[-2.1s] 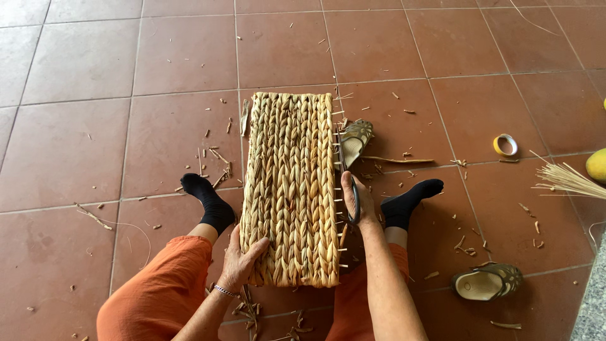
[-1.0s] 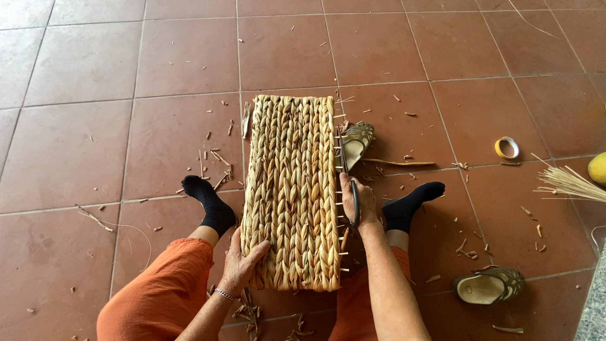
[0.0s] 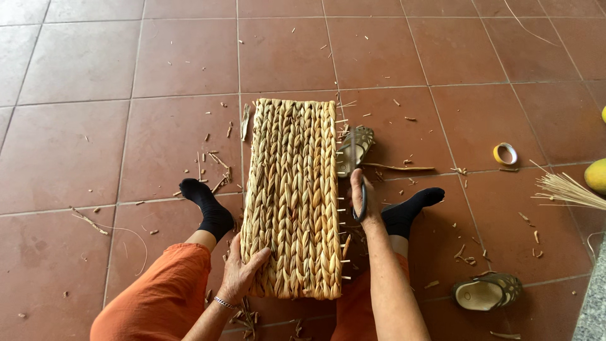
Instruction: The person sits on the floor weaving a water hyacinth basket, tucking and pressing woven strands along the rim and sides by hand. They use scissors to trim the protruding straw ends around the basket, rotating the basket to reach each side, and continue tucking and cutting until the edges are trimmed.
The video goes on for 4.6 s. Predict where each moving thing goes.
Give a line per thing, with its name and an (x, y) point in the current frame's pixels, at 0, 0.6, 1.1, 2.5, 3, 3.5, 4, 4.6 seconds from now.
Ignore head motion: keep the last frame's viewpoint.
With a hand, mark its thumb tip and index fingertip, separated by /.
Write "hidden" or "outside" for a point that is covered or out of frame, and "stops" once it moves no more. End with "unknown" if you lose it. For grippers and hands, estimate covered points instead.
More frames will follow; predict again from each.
woven water hyacinth basket: (292, 196) (294, 199) (292, 200) (292, 199) (284, 186) (263, 178) (259, 181) (303, 200)
black-handled scissors: (357, 178) (350, 163) (347, 162) (360, 164) (376, 259) (353, 297) (336, 244) (365, 181)
left hand: (265, 252)/(247, 231) (266, 253)/(248, 233) (264, 252)/(247, 233) (264, 252)/(249, 231) (253, 252)/(241, 230) (218, 241)/(213, 227) (212, 239)/(213, 227) (266, 180)/(249, 171)
right hand: (358, 171)/(349, 179) (347, 155)/(343, 166) (343, 156)/(340, 169) (362, 157)/(351, 167) (384, 264)/(364, 255) (343, 296)/(339, 297) (322, 246)/(327, 232) (349, 184)/(359, 172)

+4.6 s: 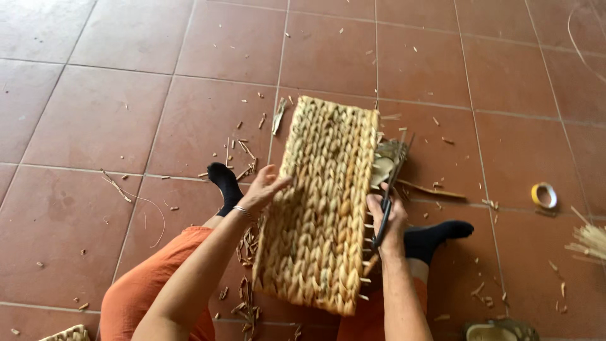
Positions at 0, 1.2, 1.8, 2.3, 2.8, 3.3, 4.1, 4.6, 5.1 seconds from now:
woven water hyacinth basket: (322, 204) (334, 263) (331, 262) (333, 259) (329, 263) stops
black-handled scissors: (388, 197) (399, 259) (366, 316) (365, 302) (381, 308) (383, 298) (368, 252) (363, 248) (362, 245)
left hand: (289, 178)/(273, 165) (309, 248)/(284, 219) (311, 260)/(287, 229) (313, 263)/(285, 231) (308, 235)/(310, 226) (309, 241)/(325, 230) (322, 200)/(327, 195) (323, 200)/(333, 195) (329, 203)/(332, 199)
right hand: (372, 197)/(384, 187) (384, 272)/(401, 247) (370, 340)/(369, 298) (382, 314)/(364, 286) (370, 336)/(392, 293) (371, 324)/(393, 284) (358, 276)/(381, 245) (357, 266)/(373, 236) (359, 260)/(373, 231)

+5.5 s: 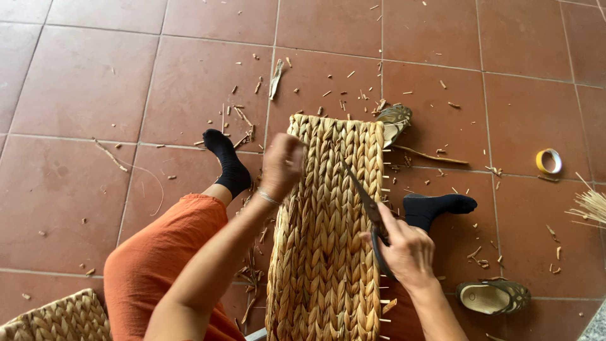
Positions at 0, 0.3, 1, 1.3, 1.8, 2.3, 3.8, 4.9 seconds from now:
woven water hyacinth basket: (328, 227) (328, 227) (340, 221) (340, 221) (343, 225) (337, 225) (339, 179) (310, 199)
black-handled scissors: (373, 214) (380, 223) (329, 216) (323, 198) (389, 221) (447, 237) (410, 222) (390, 318)
left hand: (299, 145)/(299, 147) (254, 148)/(256, 144) (296, 151)/(294, 153) (298, 153)/(295, 155) (252, 165)/(240, 155) (296, 181)/(288, 173) (304, 191)/(283, 143) (274, 279)/(250, 235)
right hand: (361, 233)/(383, 202) (370, 246)/(391, 212) (342, 203)/(315, 211) (336, 185)/(307, 198) (408, 217)/(370, 210) (438, 236)/(437, 225) (403, 228)/(402, 208) (397, 337)/(385, 290)

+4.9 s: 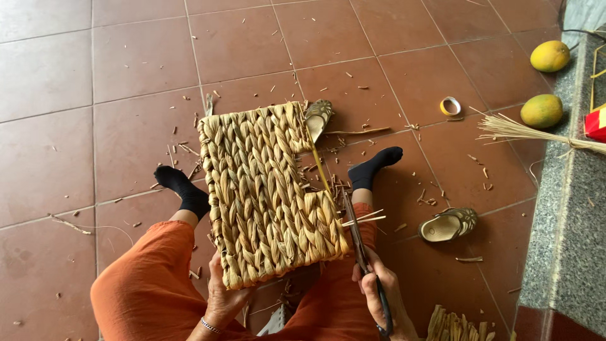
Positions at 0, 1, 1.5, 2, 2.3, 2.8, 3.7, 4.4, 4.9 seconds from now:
woven water hyacinth basket: (268, 194) (269, 187) (268, 187) (273, 193) (273, 193) (275, 191) (267, 217) (203, 221) (197, 212)
black-handled scissors: (365, 265) (371, 273) (367, 267) (377, 262) (405, 262) (403, 253) (376, 256) (356, 270) (362, 268)
left hand: (262, 279)/(227, 246) (287, 231)/(289, 206) (318, 227)/(315, 220) (275, 208)/(273, 205) (162, 214)/(149, 202) (245, 226)/(231, 202) (232, 273)/(218, 241) (125, 292)/(120, 259) (99, 294)/(93, 265)
right hand: (371, 273)/(357, 247) (363, 304)/(384, 257) (358, 293)/(371, 247) (365, 284)/(384, 242) (400, 282)/(412, 257) (402, 272)/(404, 248) (375, 277)/(371, 255) (354, 270)/(348, 267) (353, 269)/(355, 261)

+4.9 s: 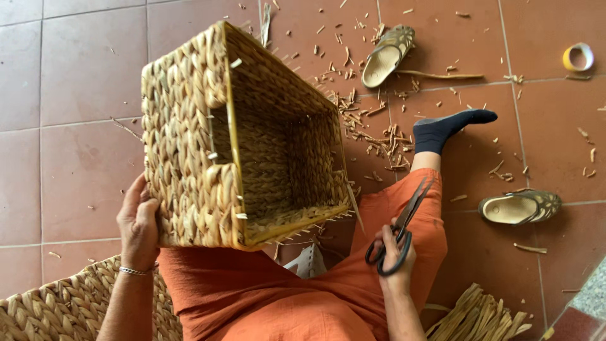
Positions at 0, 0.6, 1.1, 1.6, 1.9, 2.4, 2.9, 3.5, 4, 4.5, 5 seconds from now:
woven water hyacinth basket: (241, 142) (234, 123) (271, 137) (333, 167) (340, 157) (337, 112) (344, 70) (348, 87) (338, 50) (330, 130) (334, 121)
black-handled scissors: (399, 230) (378, 188) (437, 186) (507, 208) (519, 208) (462, 154) (490, 104) (526, 45) (486, 107) (454, 183) (473, 176)
left hand: (151, 200)/(146, 173) (127, 193)/(129, 169) (152, 184)/(156, 170) (229, 204)/(238, 198) (216, 182)/(232, 175) (262, 174)/(236, 143) (258, 96)/(247, 85) (256, 50)/(228, 70) (244, 112)/(234, 91) (245, 178)/(246, 164) (252, 154)/(238, 134)
right hand: (389, 229)/(393, 221) (377, 182)/(369, 182) (429, 187)/(424, 179) (491, 216)/(503, 201) (506, 210)/(514, 198) (451, 156)/(454, 143) (476, 113)/(473, 117) (513, 43)/(508, 57) (480, 108)/(472, 106) (454, 175)/(443, 171) (457, 179)/(469, 170)

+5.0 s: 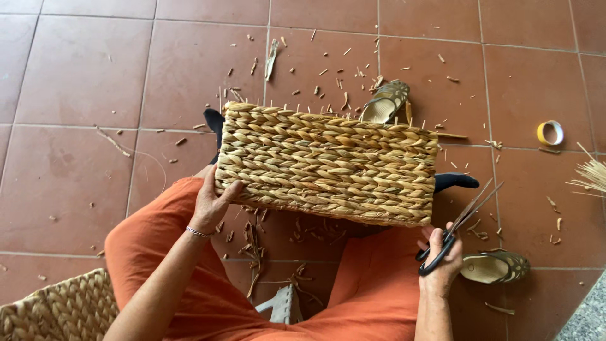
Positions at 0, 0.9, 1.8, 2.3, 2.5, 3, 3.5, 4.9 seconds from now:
woven water hyacinth basket: (327, 164) (330, 183) (336, 176) (335, 178) (333, 174) (337, 178) (330, 174) (330, 164)
black-handled scissors: (452, 231) (442, 238) (381, 242) (372, 233) (371, 225) (393, 237) (441, 220) (424, 261)
left hand: (239, 183)/(228, 160) (226, 194)/(228, 182) (231, 193)/(236, 182) (231, 196)/(237, 186) (233, 193)/(239, 184) (235, 197)/(235, 184) (237, 196)/(239, 187) (347, 264)/(344, 216)
right hand: (437, 232)/(448, 225) (422, 240)/(437, 232) (381, 268)/(383, 230) (380, 251)/(374, 216) (377, 242)/(379, 213) (382, 255)/(399, 219) (423, 216)/(440, 208) (405, 263)/(424, 248)

